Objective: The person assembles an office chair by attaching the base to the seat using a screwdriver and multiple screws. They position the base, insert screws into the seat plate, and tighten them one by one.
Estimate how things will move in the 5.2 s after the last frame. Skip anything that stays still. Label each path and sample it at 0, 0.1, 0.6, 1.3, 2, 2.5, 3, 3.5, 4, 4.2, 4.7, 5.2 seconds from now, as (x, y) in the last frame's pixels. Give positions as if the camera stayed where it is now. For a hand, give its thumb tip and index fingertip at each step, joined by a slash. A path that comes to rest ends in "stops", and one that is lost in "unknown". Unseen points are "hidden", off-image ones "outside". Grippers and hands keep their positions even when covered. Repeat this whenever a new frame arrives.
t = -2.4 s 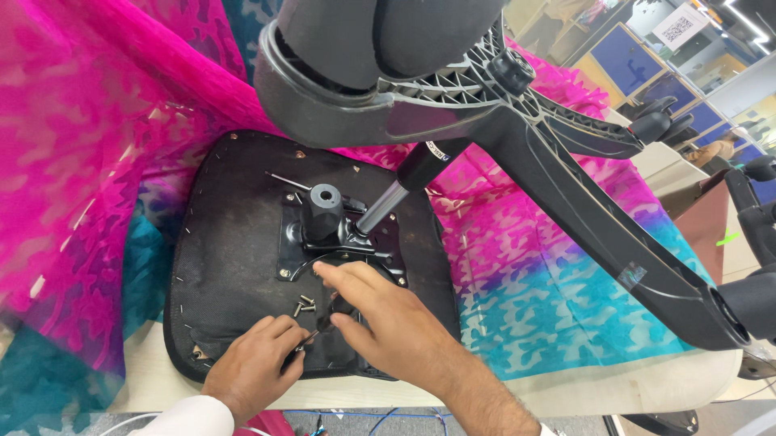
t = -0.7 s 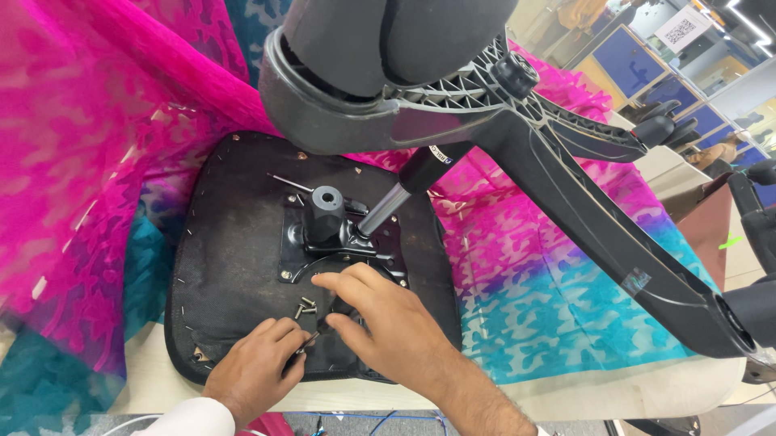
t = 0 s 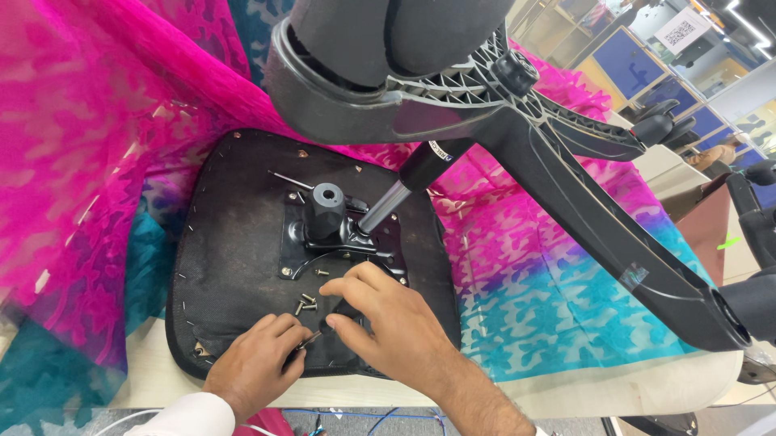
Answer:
right hand: (335, 326)/(328, 294) (335, 326)/(321, 293) (334, 323)/(328, 292) (332, 318)/(328, 280) (335, 325)/(323, 276) (328, 328)/(325, 278) (327, 315)/(328, 270) (338, 312)/(322, 271) (326, 319)/(322, 277) (333, 322)/(321, 271) (330, 316)/(326, 286) (329, 323)/(313, 280)

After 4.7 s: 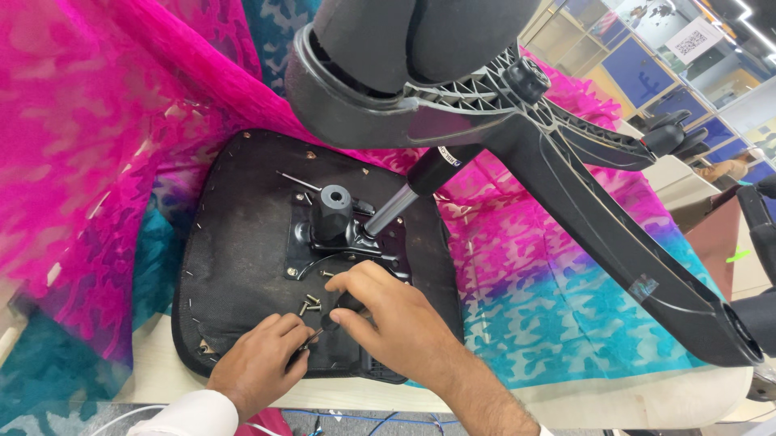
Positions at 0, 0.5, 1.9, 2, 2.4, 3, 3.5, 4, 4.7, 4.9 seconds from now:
right hand: (336, 319)/(333, 289) (335, 326)/(320, 282) (334, 327)/(320, 278) (331, 327)/(316, 284) (330, 329)/(327, 289) (334, 326)/(323, 285) (335, 327)/(322, 288) (336, 324)/(326, 282) (341, 332)/(328, 289) (331, 326)/(332, 287)

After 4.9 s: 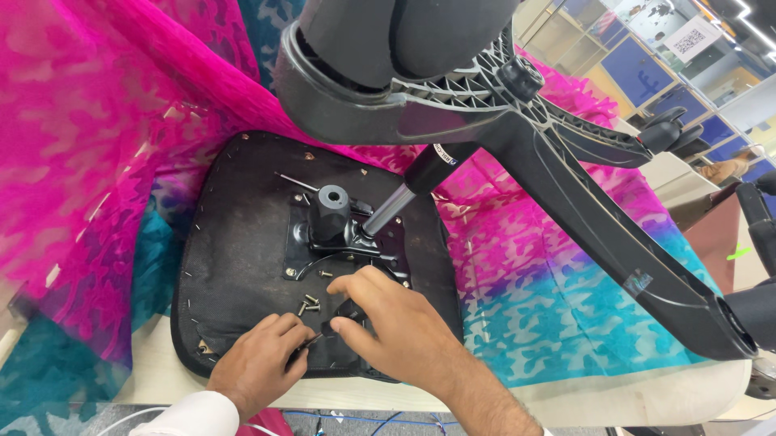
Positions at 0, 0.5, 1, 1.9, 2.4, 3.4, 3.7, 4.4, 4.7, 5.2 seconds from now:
right hand: (333, 328)/(334, 288) (337, 325)/(336, 286) (334, 327)/(326, 283) (337, 326)/(327, 284) (336, 322)/(334, 278) (331, 328)/(321, 275) (338, 329)/(324, 279) (323, 336)/(314, 310) (320, 335)/(315, 310) (318, 313)/(333, 291)

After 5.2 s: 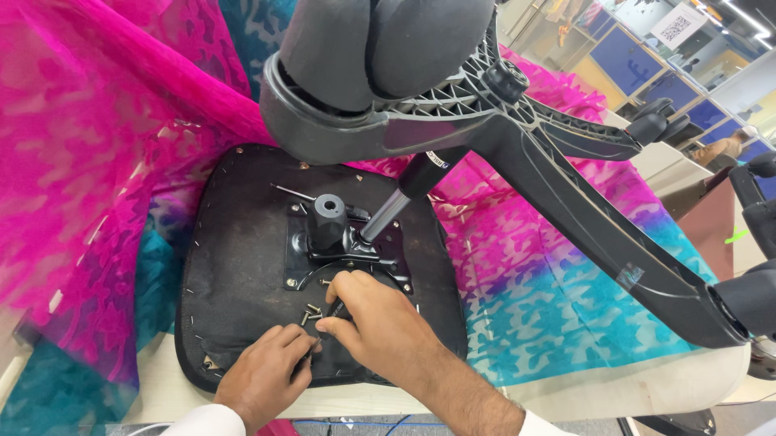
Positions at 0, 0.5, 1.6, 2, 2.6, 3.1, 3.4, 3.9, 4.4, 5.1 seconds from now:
black-handled screwdriver: (335, 311) (339, 317) (334, 329) (326, 330) (420, 311) (474, 332) (478, 339) (512, 340) (519, 352) (480, 348)
silver screw: (308, 354) hidden (310, 352) (308, 348) (306, 343) (314, 339) stops
silver screw: (304, 319) (304, 319) (304, 319) (304, 319) (304, 319) (304, 319) (331, 323) (363, 344) (375, 353) (384, 384)
left hand: (308, 363)/(315, 346) (318, 359)/(315, 347) (313, 357)/(312, 349) (310, 358)/(311, 346) (304, 351)/(312, 335) (314, 314)/(307, 299) (310, 310)/(308, 303) (334, 329)/(334, 314) (356, 335)/(353, 330) (379, 362)/(380, 358)
right hand: (321, 324)/(335, 302) (322, 328)/(341, 302) (331, 343)/(335, 329) (322, 341)/(331, 329) (429, 317)/(436, 297) (500, 340)/(496, 333) (503, 345)/(497, 337) (542, 351)/(533, 344) (548, 361)/(533, 358) (511, 358)/(499, 354)

